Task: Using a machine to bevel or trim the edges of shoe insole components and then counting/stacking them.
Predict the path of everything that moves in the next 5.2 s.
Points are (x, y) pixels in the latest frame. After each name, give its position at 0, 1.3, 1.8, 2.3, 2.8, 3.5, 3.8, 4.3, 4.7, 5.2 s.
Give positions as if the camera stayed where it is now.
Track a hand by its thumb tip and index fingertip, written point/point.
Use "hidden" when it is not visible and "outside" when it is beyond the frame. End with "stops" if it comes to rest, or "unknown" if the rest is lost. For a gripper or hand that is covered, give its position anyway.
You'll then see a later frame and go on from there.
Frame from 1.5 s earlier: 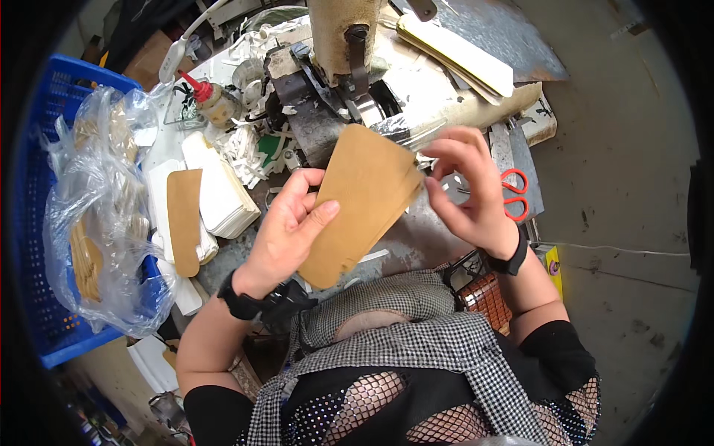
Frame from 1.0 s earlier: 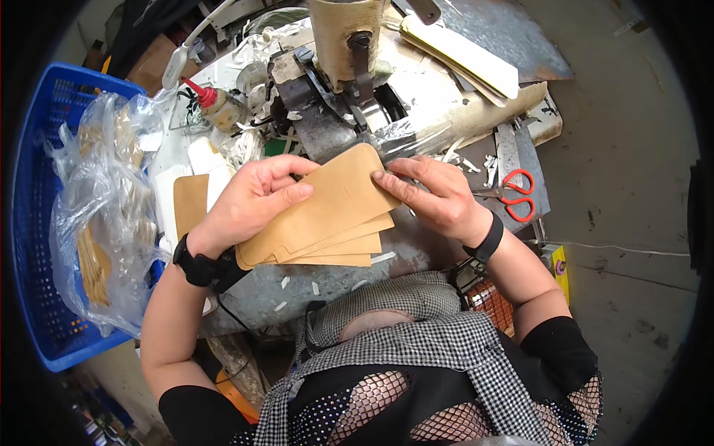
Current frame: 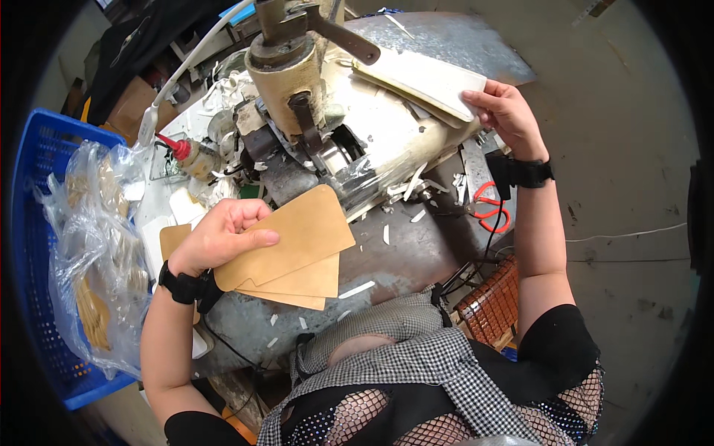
small bunch of tan insole pieces: (296, 248) (293, 224) (287, 222) hidden hidden hidden hidden hidden hidden hidden
stack of white-backed insole pieces: (415, 89) (415, 89) (415, 89) (415, 89) (404, 83) (420, 59) (439, 72) stops
single tan insole piece: (175, 240) (175, 240) (175, 240) (175, 240) (175, 240) (175, 240) (175, 240) (154, 307) (153, 301) (148, 283)
left hand: (277, 239)/(274, 236) (279, 207)/(275, 211) (271, 213)/(268, 206) (276, 219)/(270, 215) (269, 264)/(268, 261) (265, 295)/(262, 290) (209, 302)/(188, 290) (199, 320)/(180, 313) (190, 316)/(170, 304) (187, 299)/(176, 288)
right hand: (466, 90)/(465, 92) (415, 164)/(413, 121) (454, 95)/(457, 68) (469, 106)/(466, 95) (432, 116)/(419, 58) (451, 90)/(435, 49) (395, 409)/(360, 415) outside (317, 395)/(282, 386) (325, 380)/(302, 372)

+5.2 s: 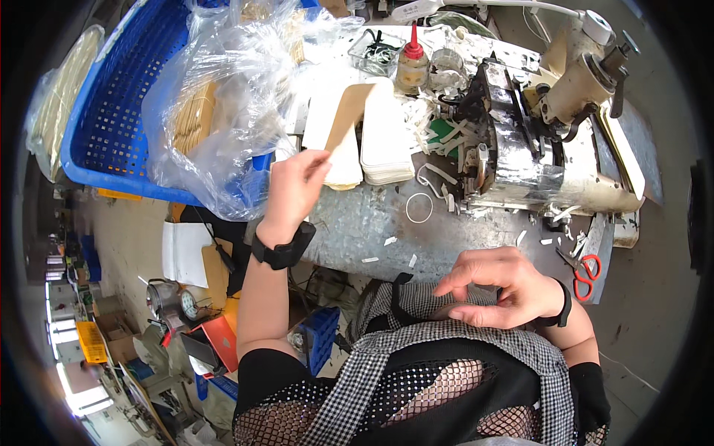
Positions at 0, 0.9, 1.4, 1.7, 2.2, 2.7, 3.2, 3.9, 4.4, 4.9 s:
thick stack of tan insole pieces: hidden (331, 99) (324, 106) (451, 191) (482, 238) (486, 238) (484, 243) (482, 228) (469, 228) (472, 229)
left hand: (327, 167)/(322, 151) (354, 139)/(313, 107) (338, 141)/(328, 110) (472, 254)/(490, 162) (455, 241)/(471, 206) (458, 255)/(484, 211) (463, 253)/(490, 214) (485, 227)/(495, 174) (472, 226)/(485, 180) (475, 227)/(487, 181)
right hand: (457, 314)/(444, 294) (452, 316)/(440, 300) (449, 293)/(447, 260) (470, 251)/(440, 224) (498, 264)/(509, 246) (494, 255)/(509, 229) (487, 261)/(500, 246) (508, 224)/(507, 216) (553, 155)/(553, 157) (540, 179)/(550, 180)

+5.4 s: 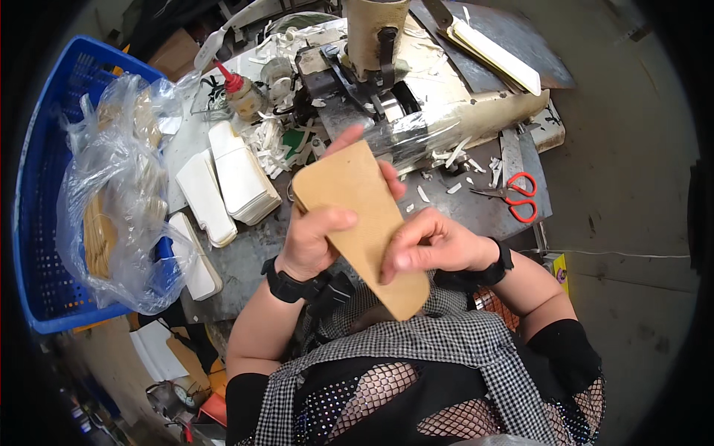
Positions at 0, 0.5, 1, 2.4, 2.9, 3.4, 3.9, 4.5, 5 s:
thick stack of tan insole pieces: (361, 223) (407, 271) (401, 214) (446, 166) (390, 196) (414, 197) (454, 164) (414, 177) (399, 200)
left hand: (345, 215)/(359, 131) (372, 277)/(416, 195) (365, 222)/(382, 182) (368, 158)/(376, 160) (336, 161)/(351, 171) (379, 216)/(386, 179) (377, 162)/(387, 157) (360, 151)/(376, 163) (354, 177)/(373, 187)
right hand: (398, 257)/(384, 277) (397, 238)/(376, 255) (417, 226)/(395, 228) (462, 159)/(436, 162) (415, 187)/(394, 191) (442, 230)/(426, 221) (471, 178)/(452, 171) (436, 171)/(413, 172) (420, 228)/(403, 221)

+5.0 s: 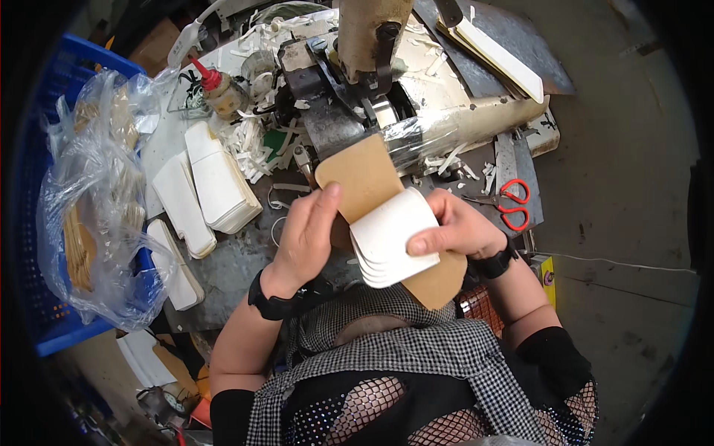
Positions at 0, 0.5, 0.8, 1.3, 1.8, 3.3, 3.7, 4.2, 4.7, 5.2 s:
thick stack of tan insole pieces: (388, 221) (447, 192) (383, 221) (445, 207) (381, 202) (379, 213) (452, 185) (379, 215) (457, 189) (445, 209)
left hand: (338, 197)/(359, 204) (379, 205)/(379, 169) (336, 185)/(361, 198) (395, 237)/(399, 176) (331, 164)/(352, 177) (323, 172)/(342, 190) (368, 184)/(377, 168) (329, 172)/(349, 183) (265, 103)/(283, 104) (250, 86)/(259, 81)
right hand: (410, 254)/(391, 242) (464, 212)/(445, 199) (402, 257)/(385, 243) (460, 243)/(444, 218) (402, 210)/(378, 202) (392, 216)/(390, 228) (463, 185)/(475, 201) (388, 210)/(413, 232) (467, 194)/(490, 218) (454, 267)/(473, 272)

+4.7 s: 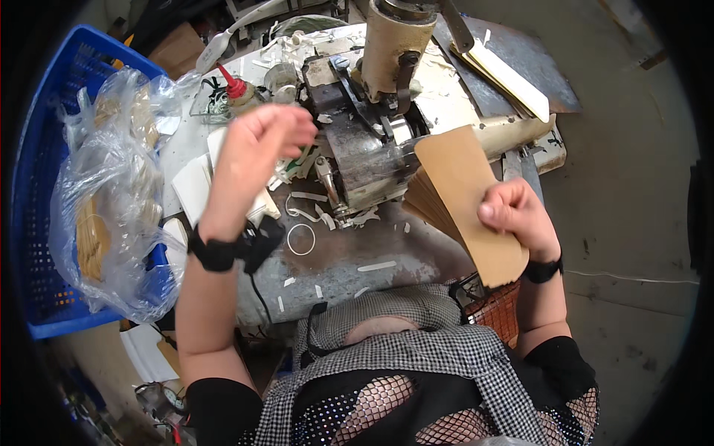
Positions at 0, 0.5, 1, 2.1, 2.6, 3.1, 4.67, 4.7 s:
thick stack of tan insole pieces: (469, 203) (457, 221) (381, 200) (337, 220) (340, 210) (340, 200) (329, 210) (329, 209)
left hand: (292, 113)/(308, 115) (272, 95)/(280, 90) (382, 223)/(374, 188) (338, 211)/(343, 209) (348, 187)/(347, 193) (353, 173)/(348, 185) (333, 188)/(333, 190) (330, 189)/(331, 191)
right hand: (477, 208)/(499, 231) (463, 275)/(481, 281) (392, 283)/(391, 268) (452, 169)/(455, 141) (455, 158)/(446, 142) (449, 158)/(446, 125) (459, 171)/(451, 134) (458, 172)/(452, 141)

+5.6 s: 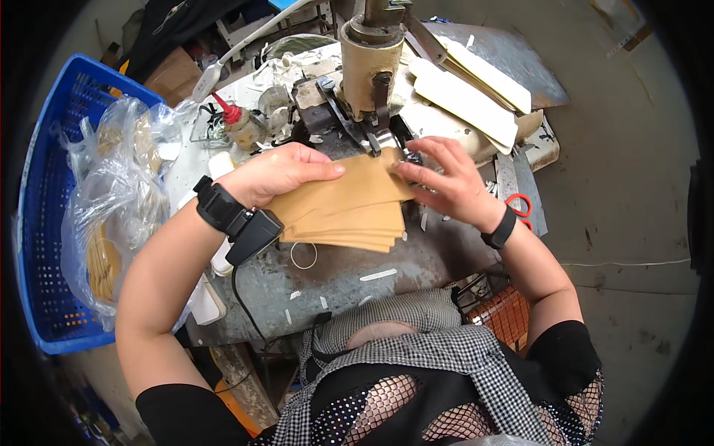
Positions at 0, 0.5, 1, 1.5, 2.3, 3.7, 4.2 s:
thick stack of tan insole pieces: (340, 206) (332, 209) (326, 209) (325, 211) (329, 201) (329, 207) (358, 182)
left hand: (339, 178)/(340, 189) (329, 189)/(331, 194) (326, 191)/(326, 195) (322, 191)/(326, 191) (328, 187)/(328, 186) (335, 189)/(337, 184) (342, 173)/(335, 160)
right hand: (421, 181)/(407, 162) (459, 151)/(458, 107) (476, 133)/(480, 91) (491, 114)/(496, 90) (457, 164)/(455, 118) (468, 151)/(459, 136) (435, 181)/(426, 154)

